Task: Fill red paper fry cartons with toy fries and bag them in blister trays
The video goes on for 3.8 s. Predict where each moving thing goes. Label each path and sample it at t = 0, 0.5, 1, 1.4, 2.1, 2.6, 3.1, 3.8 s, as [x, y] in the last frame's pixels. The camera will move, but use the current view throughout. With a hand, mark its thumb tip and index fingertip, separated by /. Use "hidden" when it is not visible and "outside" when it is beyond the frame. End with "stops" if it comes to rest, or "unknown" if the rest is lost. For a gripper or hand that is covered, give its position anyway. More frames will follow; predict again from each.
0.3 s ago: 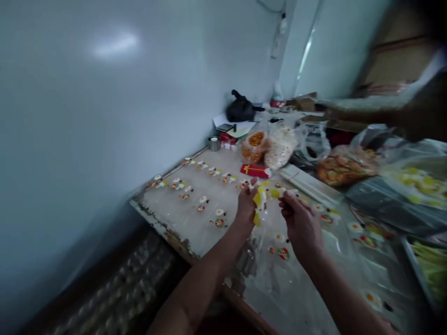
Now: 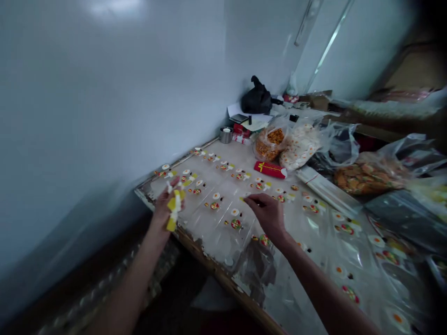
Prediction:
bunch of yellow and white toy popsicles: [174, 207] [171, 213] [195, 214] [195, 220] [203, 220] [207, 224] [207, 230] [226, 226]
left hand: [185, 189]/[182, 179] [181, 193]/[182, 186] [205, 194]/[204, 187] [208, 200]/[209, 195] [215, 199]/[215, 196] [221, 203]/[217, 202] [220, 208]/[216, 206] [241, 206]/[239, 204]
right hand: [246, 198]/[246, 199] [208, 192]/[207, 195] [205, 188]/[208, 196] [231, 197]/[233, 194] [225, 202]/[229, 200] [228, 200]/[228, 201] [230, 200]/[227, 202] [242, 202]/[237, 206]

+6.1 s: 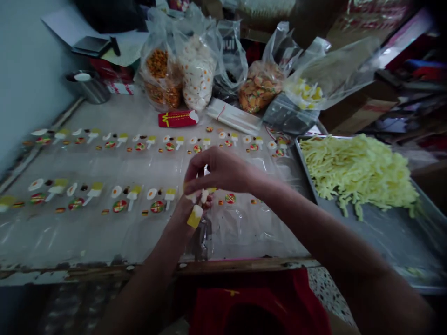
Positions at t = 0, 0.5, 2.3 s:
bunch of yellow and white toy popsicles: [197, 208] [212, 195] hidden
left hand: [214, 182]/[212, 182] [224, 172]/[222, 173] unknown
right hand: [185, 187]/[189, 183] [239, 186]/[240, 185] [271, 183]/[273, 180]

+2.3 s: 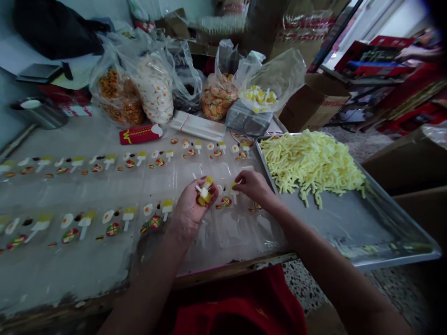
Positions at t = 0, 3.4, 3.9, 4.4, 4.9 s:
stack of red fry cartons: [140, 134] [140, 134] [140, 134] [168, 144] [205, 158]

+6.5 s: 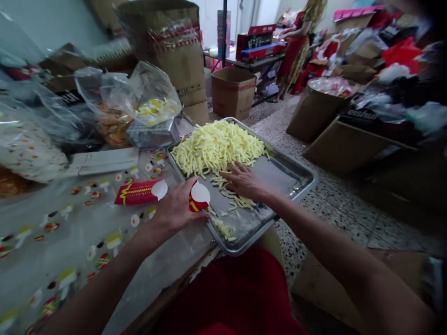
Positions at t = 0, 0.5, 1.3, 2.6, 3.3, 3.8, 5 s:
red paper fry carton: [198, 197] [235, 207] [210, 201] [238, 189] [217, 168] [212, 190] [257, 197]
left hand: [209, 218]/[197, 181] [236, 221]/[238, 193] [219, 222]/[214, 184] [247, 204]/[244, 179] [231, 182]/[216, 157] [219, 205]/[214, 177] [268, 215]/[260, 196]
right hand: [230, 186]/[224, 175] [253, 196]/[252, 195] [265, 185]/[262, 183] [248, 192]/[241, 196] [240, 190]/[246, 182] [245, 196]/[244, 196] [254, 203]/[253, 203]

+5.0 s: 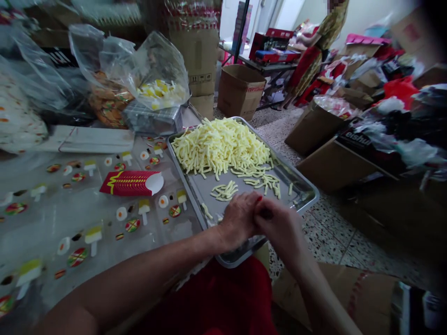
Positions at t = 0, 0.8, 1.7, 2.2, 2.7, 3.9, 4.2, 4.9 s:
stack of red fry cartons: [131, 183] [131, 183] [131, 183] [131, 183] [141, 185] [124, 164] [124, 164] [130, 161]
red paper fry carton: [259, 207] [204, 205] [220, 210] [161, 202] [168, 162] [162, 177] stops
left hand: [268, 226]/[263, 206] [219, 217]/[209, 186] [230, 218]/[218, 194] [174, 212]/[154, 184] [136, 197]/[148, 169] [127, 175]/[124, 152] [130, 175]/[119, 153] [150, 174]/[146, 144]
right hand: [258, 213]/[257, 214] [239, 188]/[233, 187] [217, 207]/[215, 209] [160, 220]/[158, 208] [166, 162]/[166, 159] [160, 168]/[156, 167] [156, 165]/[156, 166] [145, 158]/[148, 163]

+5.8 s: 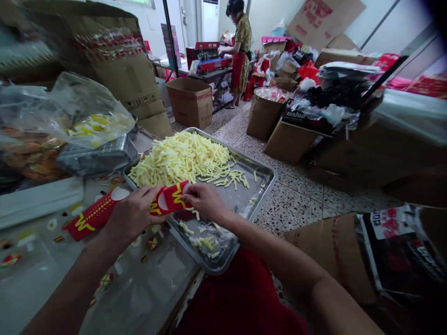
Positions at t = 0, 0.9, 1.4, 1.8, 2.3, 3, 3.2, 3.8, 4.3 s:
red paper fry carton: [157, 205] [192, 208] [197, 210] [209, 210] [214, 196] [216, 194] [211, 194] [220, 198] [237, 219]
left hand: [165, 211]/[163, 188] [193, 216]/[192, 186] [197, 219]/[196, 187] [212, 217]/[207, 191] [219, 206]/[215, 186] [222, 203]/[216, 177] [219, 203]/[211, 178] [225, 207]/[215, 185] [239, 223]/[234, 198]
right hand: [181, 199]/[185, 203] [239, 178]/[238, 178] [236, 181]/[219, 182] [229, 186]/[226, 183] [218, 201]/[216, 202] [250, 178]/[237, 174] [250, 179]/[234, 174] [236, 186]/[232, 188] [235, 211]/[234, 213]

